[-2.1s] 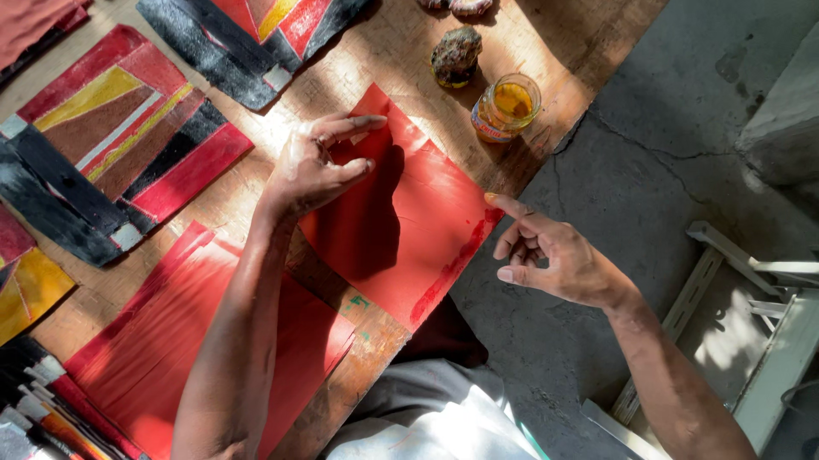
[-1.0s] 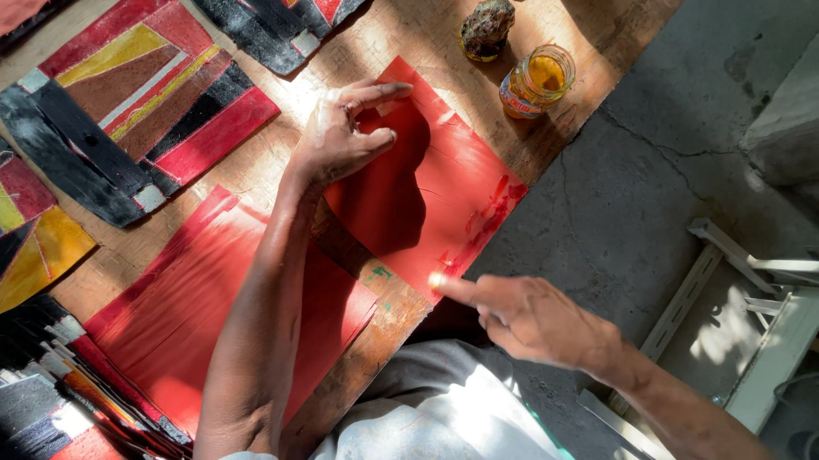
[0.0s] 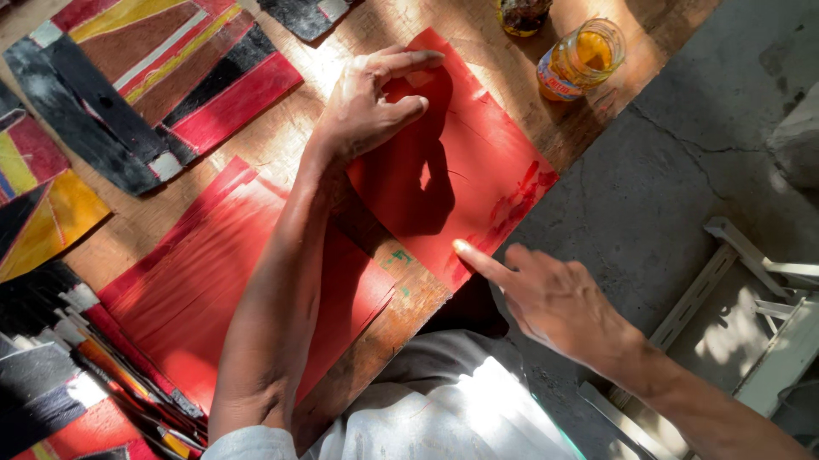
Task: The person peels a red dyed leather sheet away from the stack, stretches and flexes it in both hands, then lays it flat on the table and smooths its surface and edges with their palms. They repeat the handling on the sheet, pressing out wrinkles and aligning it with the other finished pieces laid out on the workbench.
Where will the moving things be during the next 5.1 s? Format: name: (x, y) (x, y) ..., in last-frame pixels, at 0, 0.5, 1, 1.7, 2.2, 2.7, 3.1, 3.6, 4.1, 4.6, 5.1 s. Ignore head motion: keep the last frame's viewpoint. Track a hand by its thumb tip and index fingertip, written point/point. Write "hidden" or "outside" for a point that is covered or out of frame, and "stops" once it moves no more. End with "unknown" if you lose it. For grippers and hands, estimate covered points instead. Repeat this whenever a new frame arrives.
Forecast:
left hand: (412, 105)/(435, 58) (406, 107)/(435, 57) (408, 109)/(433, 63) (407, 109)/(436, 60) (406, 107)/(433, 60) (404, 107)/(429, 62) (406, 105)/(432, 58) (401, 107)/(432, 61) (402, 102)/(433, 56) (413, 99)/(430, 60) (405, 108)/(433, 85)
right hand: (508, 292)/(463, 248) (548, 263)/(508, 205) (559, 253)/(512, 204) (592, 221)/(555, 174) (588, 168)/(601, 118) (583, 163)/(629, 97) (519, 284)/(499, 212) (481, 312)/(454, 241) (486, 314)/(443, 261) (527, 273)/(502, 232) (582, 204)/(550, 158)

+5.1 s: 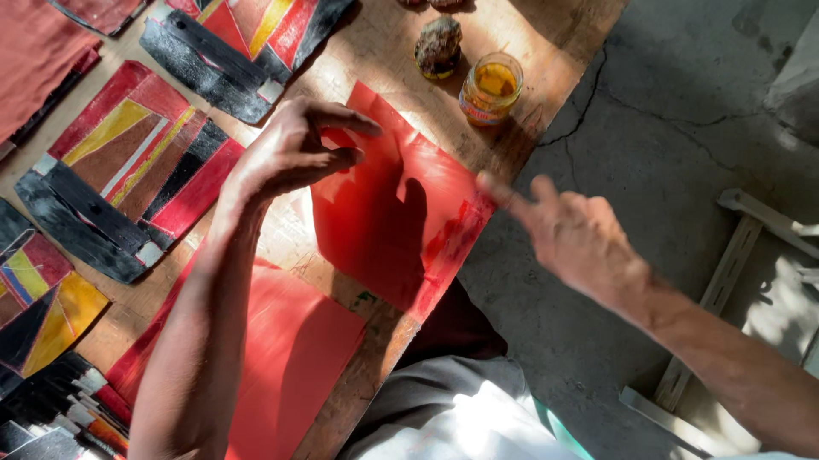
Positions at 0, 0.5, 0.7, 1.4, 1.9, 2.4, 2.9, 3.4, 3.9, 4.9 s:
red leather sheet with glued edges: (398, 204) (392, 214) (396, 218) (396, 193) (390, 226) stops
left hand: (348, 161)/(370, 136) (360, 177)/(392, 139) (366, 224)/(411, 179) (386, 264)/(316, 196) (388, 295)/(324, 220) (380, 289)/(341, 229) (373, 280)/(341, 231) (372, 284)/(344, 237) (383, 294)/(348, 231) (382, 314)/(343, 237)
right hand: (540, 212)/(495, 176) (547, 241)/(507, 194) (538, 238)/(530, 193) (581, 207)/(605, 158) (528, 207)/(529, 157) (521, 181)/(539, 104) (504, 142)/(494, 96) (520, 140)/(504, 79) (567, 245)/(574, 162) (487, 315)/(474, 247)

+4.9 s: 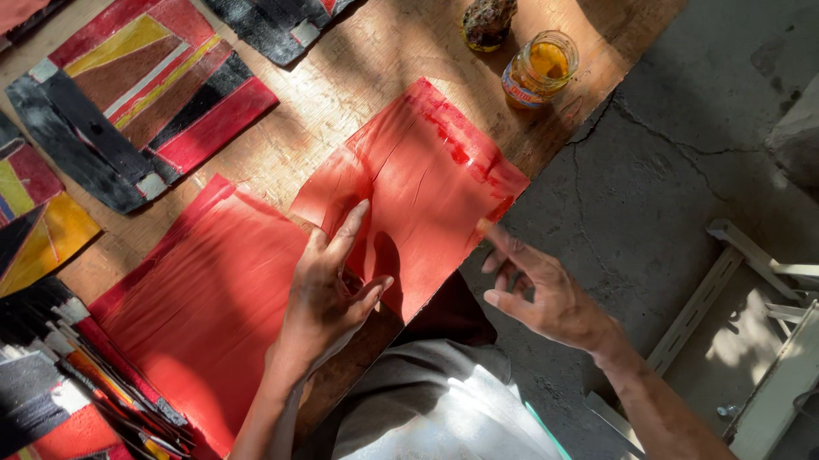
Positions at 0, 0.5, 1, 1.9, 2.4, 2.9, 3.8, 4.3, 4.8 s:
left hand: (388, 285)/(360, 201) (357, 179)/(330, 126) (359, 138)/(354, 107) (357, 160)/(358, 118) (356, 156)/(357, 120) (354, 153)/(355, 119) (358, 160)/(357, 122) stops
right hand: (491, 302)/(489, 232) (457, 327)/(425, 290) (449, 365)/(404, 333) (521, 258)/(510, 193) (519, 269)/(500, 222) (545, 117)/(556, 74) (481, 305)/(469, 228) (457, 330)/(426, 272) (467, 335)/(411, 298)

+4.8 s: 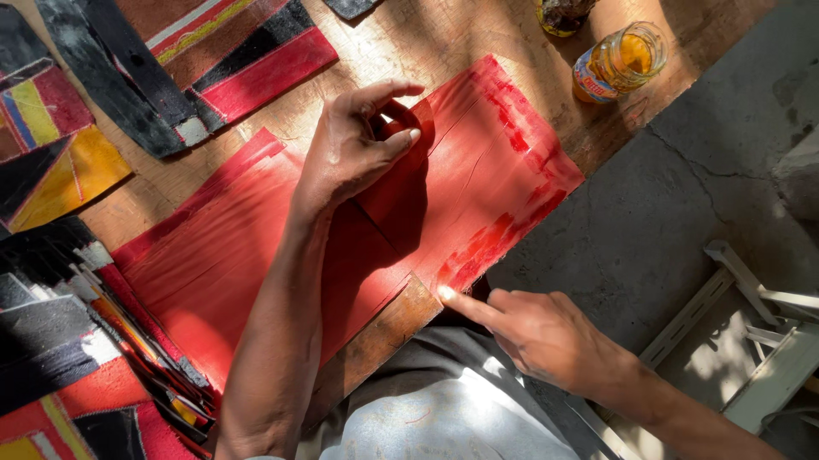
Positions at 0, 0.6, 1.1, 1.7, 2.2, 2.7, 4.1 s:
red leather sheet with glued edges: (462, 176) (460, 181) (461, 179) (472, 184) (469, 187) (502, 164) (472, 152)
left hand: (413, 134)/(422, 90) (408, 134)/(418, 100) (407, 139)/(419, 111) (408, 169)/(432, 147) (414, 191)/(440, 144) (467, 175)/(480, 76) (470, 235)/(416, 177)
right hand: (498, 328)/(447, 284) (535, 265)/(537, 197) (552, 252)/(522, 200) (602, 235)/(564, 185) (537, 259)/(550, 186) (615, 264)/(629, 214) (562, 220)/(591, 165)

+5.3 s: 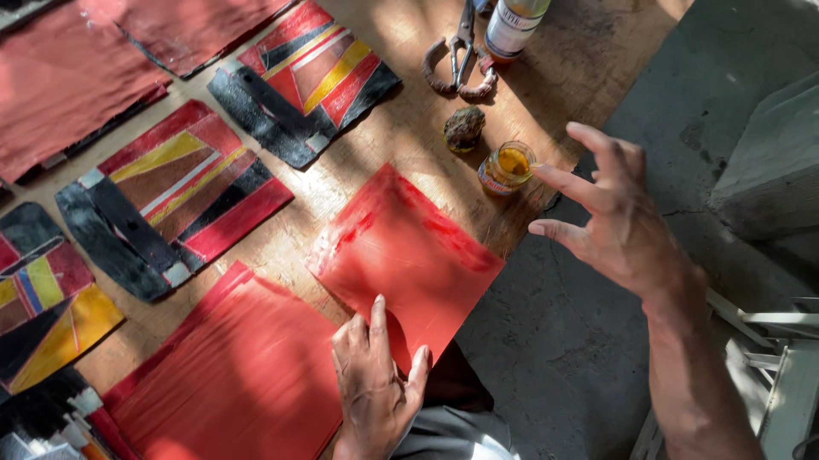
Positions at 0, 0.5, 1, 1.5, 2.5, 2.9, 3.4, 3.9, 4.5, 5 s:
left hand: (425, 351)/(378, 299) (423, 356)/(381, 304) (424, 352)/(382, 302) (425, 352)/(385, 304) (383, 316)/(360, 277) (339, 230)/(303, 192) (354, 219)/(330, 177) (351, 227)/(337, 191) stops
right hand: (534, 240)/(538, 176) (514, 221)/(499, 182) (527, 213)/(522, 161) (519, 321)/(511, 254) (486, 384)/(454, 335) (470, 391)/(443, 350) (461, 423)/(412, 393) (486, 335)/(475, 276) (480, 355)/(464, 307) (477, 376)/(425, 348)

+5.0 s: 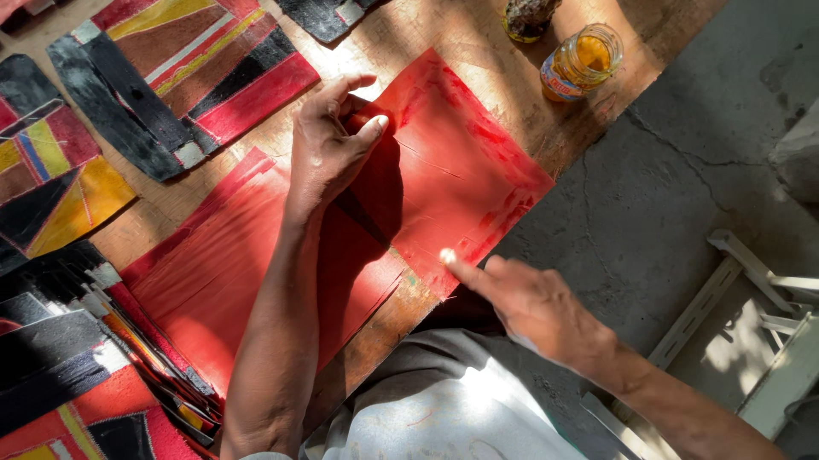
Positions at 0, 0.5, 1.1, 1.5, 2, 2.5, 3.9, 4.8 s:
left hand: (378, 119)/(370, 78) (381, 118)/(373, 80) (380, 120)/(374, 84) (377, 122)/(371, 86) (375, 121)/(368, 86) (373, 119)/(369, 84) (375, 117)/(375, 83) (383, 133)/(402, 120)
right hand: (502, 297)/(451, 262) (507, 302)/(468, 263) (543, 279)/(492, 237) (575, 223)/(533, 184) (584, 195)/(582, 160) (571, 98)/(592, 76) (475, 307)/(435, 249) (513, 268)/(477, 217)

